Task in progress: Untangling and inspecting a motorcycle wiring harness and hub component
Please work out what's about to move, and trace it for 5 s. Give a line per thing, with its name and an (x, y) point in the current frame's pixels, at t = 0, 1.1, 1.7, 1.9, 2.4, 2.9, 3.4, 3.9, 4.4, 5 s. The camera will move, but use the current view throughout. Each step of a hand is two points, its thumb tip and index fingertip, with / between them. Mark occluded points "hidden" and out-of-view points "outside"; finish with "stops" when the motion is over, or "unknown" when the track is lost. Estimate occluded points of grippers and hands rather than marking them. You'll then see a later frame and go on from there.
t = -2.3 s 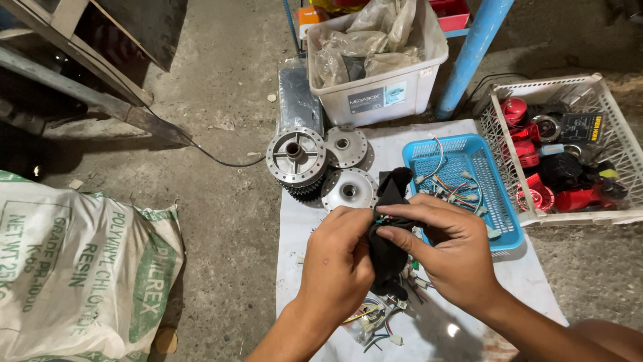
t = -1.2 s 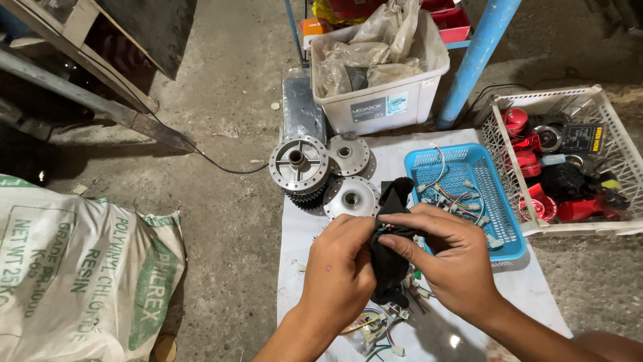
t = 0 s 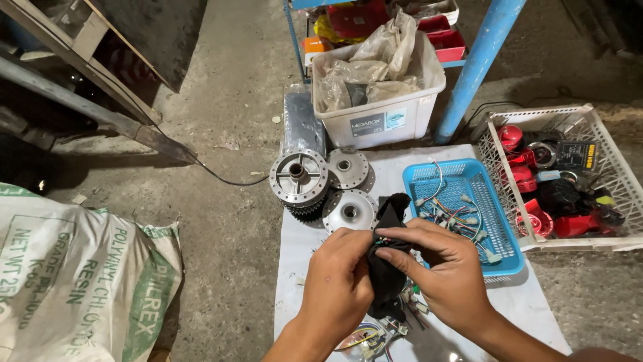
black cloth: (387, 263) (384, 265) (386, 263) (393, 243) (376, 238) (366, 270) (388, 252) (391, 230) (397, 236) (453, 252)
multicolored wire harness with white connector: (378, 241) (373, 238) (374, 230) (353, 222) (372, 223) (353, 225) (422, 191) (358, 173) (387, 174) (467, 186)
left hand: (362, 268)/(378, 249) (360, 262)/(372, 251) (360, 253)/(374, 236) (350, 228)/(367, 225) (372, 238)/(374, 224) (348, 223)/(353, 213) (383, 239)/(380, 225) (383, 229)/(378, 215) (392, 211)/(385, 197) (468, 205)/(466, 184)
right hand: (382, 259)/(380, 239) (378, 252)/(373, 237) (394, 237)/(384, 225) (428, 212)/(419, 197) (385, 251)/(372, 226) (370, 274)/(360, 264) (407, 227)/(403, 234) (403, 224)/(401, 212) (397, 222)/(396, 219) (466, 221)/(465, 209)

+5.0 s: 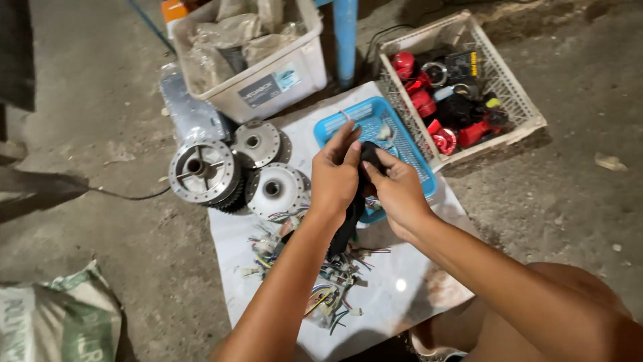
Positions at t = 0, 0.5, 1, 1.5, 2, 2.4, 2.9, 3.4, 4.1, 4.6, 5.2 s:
black cloth: (358, 196) (325, 212) (289, 229) (302, 228) (305, 229) (314, 234) (283, 223) (288, 255) (291, 232) (299, 232) (295, 223)
multicolored wire harness with white connectors at both ends: hidden hidden hidden hidden (297, 220) (306, 220) (256, 192) (239, 219) (232, 208) (273, 204) (269, 206)
left hand: (356, 146)/(351, 124) (305, 159)/(316, 150) (258, 194)/(270, 186) (275, 200)/(281, 197) (306, 233)/(305, 221) (315, 233)/(312, 228) (258, 195)/(257, 184) (208, 210)/(203, 195) (253, 221)/(253, 204) (280, 240)/(287, 234) (287, 239)/(288, 231)
right hand: (360, 162)/(358, 149) (313, 181)/(315, 159) (271, 211)/(261, 202) (297, 217)/(289, 208) (308, 236)/(297, 228) (314, 230)/(304, 222) (273, 205)/(262, 189) (296, 250)/(280, 245) (306, 217)/(297, 231) (297, 220)/(293, 224) (286, 220)/(288, 226)

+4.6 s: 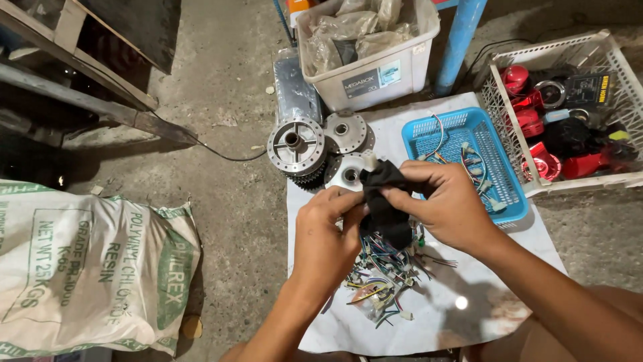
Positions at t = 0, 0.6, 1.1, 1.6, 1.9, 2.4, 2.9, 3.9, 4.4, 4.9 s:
black cloth: (386, 204) (382, 197) (382, 177) (369, 231) (373, 225) (365, 233) (375, 220) (377, 196) (364, 209) (372, 230)
multicolored wire harness with white connectors at both ends: (368, 176) (365, 177) (335, 157) (362, 204) (351, 179) (317, 175) (336, 164) (326, 164) (329, 172) (308, 170)
left hand: (365, 209)/(373, 205) (376, 207)/(378, 200) (344, 179)/(346, 165) (354, 201)/(369, 197) (370, 183)/(336, 150) (278, 155)/(281, 151) (356, 180)/(358, 173) (306, 162)/(317, 166) (294, 167)/(305, 169) (311, 163)/(325, 156)
right hand: (386, 194)/(382, 196) (376, 193)/(376, 198) (416, 152)/(408, 156) (369, 210)/(366, 191) (368, 204)/(372, 192) (370, 211)/(365, 200) (380, 204)/(368, 203) (374, 195)/(370, 173) (357, 229)/(352, 195) (351, 206)/(355, 220)

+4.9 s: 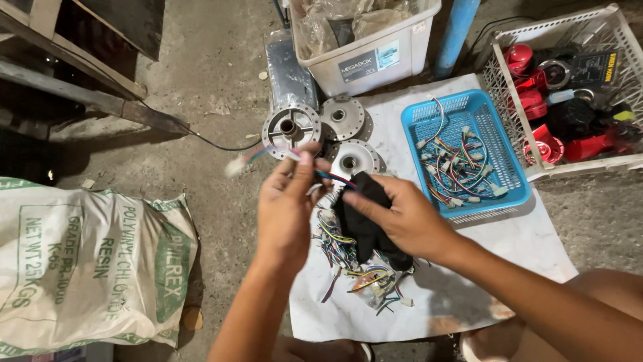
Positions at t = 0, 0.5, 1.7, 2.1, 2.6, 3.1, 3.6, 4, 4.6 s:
black cloth: (370, 223) (398, 234) (396, 238) (380, 210) (381, 216) (381, 206) (386, 196) (387, 196) (375, 212)
multicolored wire harness with white connectors at both ends: (301, 161) (280, 206) (353, 209) (349, 190) (359, 185) (361, 188) (358, 194) (357, 188) (355, 179)
left hand: (304, 154)/(319, 146) (250, 152)/(262, 135) (370, 212)/(368, 205) (357, 195)/(356, 186) (359, 191)/(359, 179) (364, 195)/(362, 185) (374, 193)/(371, 185) (358, 187)/(357, 178) (364, 189)/(355, 177)
right hand: (347, 198)/(353, 213) (370, 161)/(404, 205) (359, 176)/(398, 205) (371, 202)/(370, 203) (377, 181)/(375, 184) (383, 181)/(388, 189) (375, 177)/(383, 175) (381, 172)/(394, 178) (365, 199)/(373, 205)

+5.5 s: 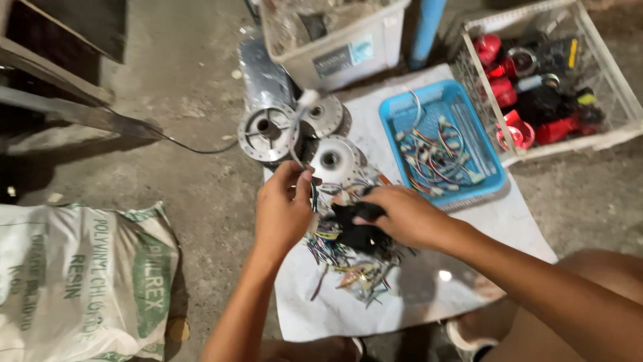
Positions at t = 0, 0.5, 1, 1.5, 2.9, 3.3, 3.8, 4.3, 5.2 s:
black cloth: (360, 226) (384, 219) (415, 190) (370, 212) (352, 218) (357, 219) (344, 162) (359, 163) (358, 193)
multicolored wire harness with white connectors at both ends: (296, 146) (396, 152) (437, 127) hidden hidden hidden hidden hidden hidden
short multicolored wire harness with white plug: hidden hidden hidden hidden (334, 192) (336, 183) (306, 121) (332, 133) (336, 141)
left hand: (305, 174)/(309, 171) (381, 165)/(386, 163) (425, 115)/(430, 116) (366, 171)/(363, 174) (340, 195)/(334, 197) (341, 195)/(336, 194) (304, 147)/(302, 141) (334, 172)/(336, 157) (326, 193)/(326, 174)
right hand: (367, 223)/(360, 212) (382, 200)/(378, 206) (430, 147)/(426, 165) (373, 190)/(375, 195) (349, 210)/(344, 205) (359, 219)/(360, 214) (350, 123)/(355, 129) (379, 118)/(369, 130) (355, 203)/(342, 187)

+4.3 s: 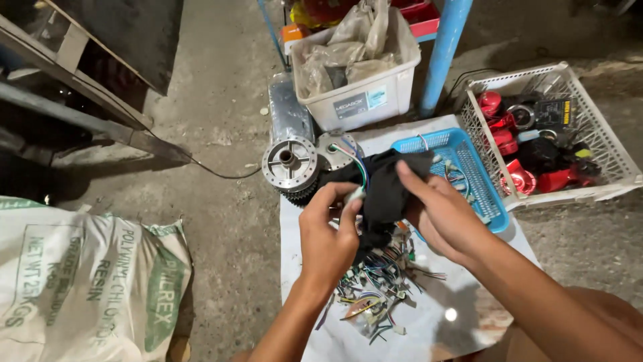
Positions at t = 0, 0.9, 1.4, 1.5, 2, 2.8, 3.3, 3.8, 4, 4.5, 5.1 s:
black cloth: (380, 196) (377, 222) (395, 194) (404, 193) (404, 191) (380, 221) (368, 229) (375, 216) (361, 242) (368, 236) (391, 212)
short multicolored wire harness with white plug: (360, 171) (364, 177) (380, 207) (382, 208) (351, 164) (378, 171) (328, 206) (322, 207) (338, 222) (337, 212) (341, 196)
left hand: (358, 202)/(361, 189) (353, 216)/(354, 201) (371, 224)/(373, 211) (374, 223)/(376, 208) (352, 210)/(345, 195) (359, 212)/(362, 192) (352, 208)/(357, 182) (333, 203)/(335, 198) (355, 218)/(352, 204) (345, 214)/(349, 203) (349, 210)/(354, 200)
right hand: (398, 162)/(389, 171) (374, 229)/(364, 216) (410, 186)/(399, 175) (425, 191)/(411, 163) (414, 199)/(409, 177) (383, 207)/(376, 204) (362, 227)/(356, 220) (382, 202)/(374, 191) (359, 235)/(349, 217) (360, 221)/(356, 227) (395, 182)/(379, 202)

